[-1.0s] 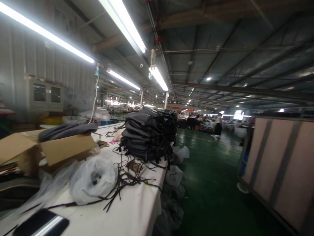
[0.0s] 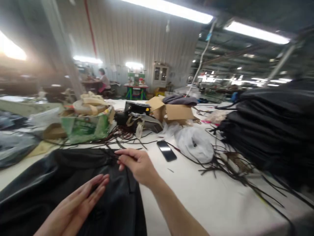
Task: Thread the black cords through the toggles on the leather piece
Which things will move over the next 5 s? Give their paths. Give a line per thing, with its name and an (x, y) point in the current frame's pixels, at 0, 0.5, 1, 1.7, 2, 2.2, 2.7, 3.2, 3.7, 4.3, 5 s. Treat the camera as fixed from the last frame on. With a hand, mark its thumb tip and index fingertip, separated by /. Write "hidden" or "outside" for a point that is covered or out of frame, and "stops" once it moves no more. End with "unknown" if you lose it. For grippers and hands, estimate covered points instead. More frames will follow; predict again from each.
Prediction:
black drawstring cord: (127, 172) (114, 158) (113, 161) (124, 164) (122, 165) (123, 161) (122, 165) (118, 159) (121, 160) (116, 161) (115, 165)
small dark cord toggle: hidden (90, 183) (101, 177) (115, 169) (114, 172) (114, 171) (113, 173) (111, 168) stops
left hand: (96, 184)/(101, 177) (86, 183)/(95, 174) (107, 161)/(108, 150) (114, 171)/(120, 161) (113, 171)/(120, 164) (111, 171)/(119, 162) (110, 172)/(119, 167) (106, 169)/(117, 166) (106, 168)/(115, 168) (107, 169)/(114, 170) (107, 169)/(113, 165)
right hand: (117, 158)/(113, 155) (104, 152)/(107, 153) (110, 164)/(103, 163) (119, 168)/(114, 168) (116, 168)/(113, 170) (116, 166)/(115, 171) (113, 168)/(117, 175) (116, 164)/(110, 161) (120, 161)/(115, 159) (120, 162)/(113, 161) (118, 166)/(115, 167)

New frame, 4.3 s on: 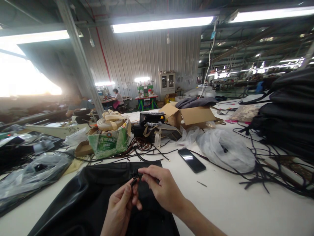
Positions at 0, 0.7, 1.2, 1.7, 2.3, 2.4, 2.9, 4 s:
black drawstring cord: (140, 175) (140, 180) (138, 181) (138, 182) (139, 183) stops
left hand: (133, 184)/(139, 185) (133, 184)/(137, 180) (134, 185)/(138, 180) (136, 186)/(139, 181) (136, 186)/(139, 181) (136, 186)/(140, 181) (136, 186)/(140, 181) (131, 182)/(136, 177)
right hand: (144, 177)/(137, 175) (143, 180)/(141, 182) (142, 183)/(137, 184) (142, 183)/(141, 188) (146, 184)/(139, 189) (145, 184)/(137, 189) (144, 185)/(140, 192) (141, 214)/(134, 208)

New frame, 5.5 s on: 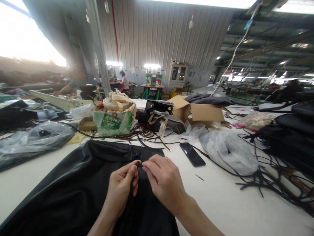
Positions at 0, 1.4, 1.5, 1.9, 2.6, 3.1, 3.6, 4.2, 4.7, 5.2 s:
small dark cord toggle: (139, 165) (139, 165) (139, 165) (140, 165) (140, 165) (140, 166) (141, 167) (140, 165) (141, 168) (141, 171)
left hand: (137, 165)/(140, 164) (139, 167)/(140, 163) (139, 167)/(140, 164) (140, 167)/(142, 163) (139, 166)/(141, 162) (140, 167)/(142, 163) (141, 170)/(143, 165) (125, 160)/(138, 159) (140, 166)/(140, 176) (139, 168)/(139, 177)
right hand: (146, 166)/(143, 167) (145, 168)/(144, 174) (145, 168)/(144, 174) (144, 168)/(144, 175) (146, 169)/(142, 175) (146, 168)/(145, 176) (147, 168)/(145, 176) (149, 167)/(145, 170) (148, 168)/(144, 172) (141, 176)/(135, 166)

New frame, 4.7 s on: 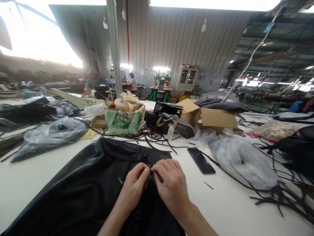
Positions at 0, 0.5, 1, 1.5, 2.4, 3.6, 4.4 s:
black drawstring cord: (152, 170) (150, 171) (139, 169) (133, 172) (137, 169) (136, 167) (136, 166)
small dark cord toggle: (150, 169) (150, 172) (149, 174) (150, 180) (155, 180) (148, 176) (147, 176)
left hand: (150, 166)/(149, 177) (149, 169)/(148, 177) (127, 159)/(128, 166) (117, 157)/(115, 165) (122, 155)/(120, 165) (133, 160)/(137, 157) (141, 166)/(138, 154)
right hand: (157, 170)/(154, 173) (150, 177)/(145, 166) (149, 179)/(146, 170) (150, 187)/(146, 178) (151, 201)/(145, 171) (148, 181)/(147, 178) (149, 178)/(148, 179)

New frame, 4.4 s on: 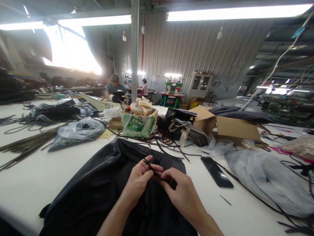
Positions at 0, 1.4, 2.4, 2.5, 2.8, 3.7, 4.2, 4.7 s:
black drawstring cord: (152, 168) (156, 175) (157, 178) (156, 178) (157, 177) (157, 177) (158, 183) (161, 183)
small dark cord toggle: (161, 178) (169, 186) (170, 189) (169, 189) (170, 188) (171, 186) (171, 194) (171, 192)
left hand: (157, 167)/(152, 157) (152, 163)/(152, 162) (152, 163)/(156, 161) (152, 163)/(156, 163) (153, 165)/(156, 164) (150, 163)/(150, 162) (152, 165)/(155, 166) (155, 167)/(155, 175)
right hand: (164, 181)/(163, 182) (166, 193)/(164, 181) (170, 196)/(166, 185) (170, 196)/(166, 185) (171, 198)/(166, 185) (173, 220)/(172, 172) (167, 208)/(164, 183) (166, 205)/(164, 188)

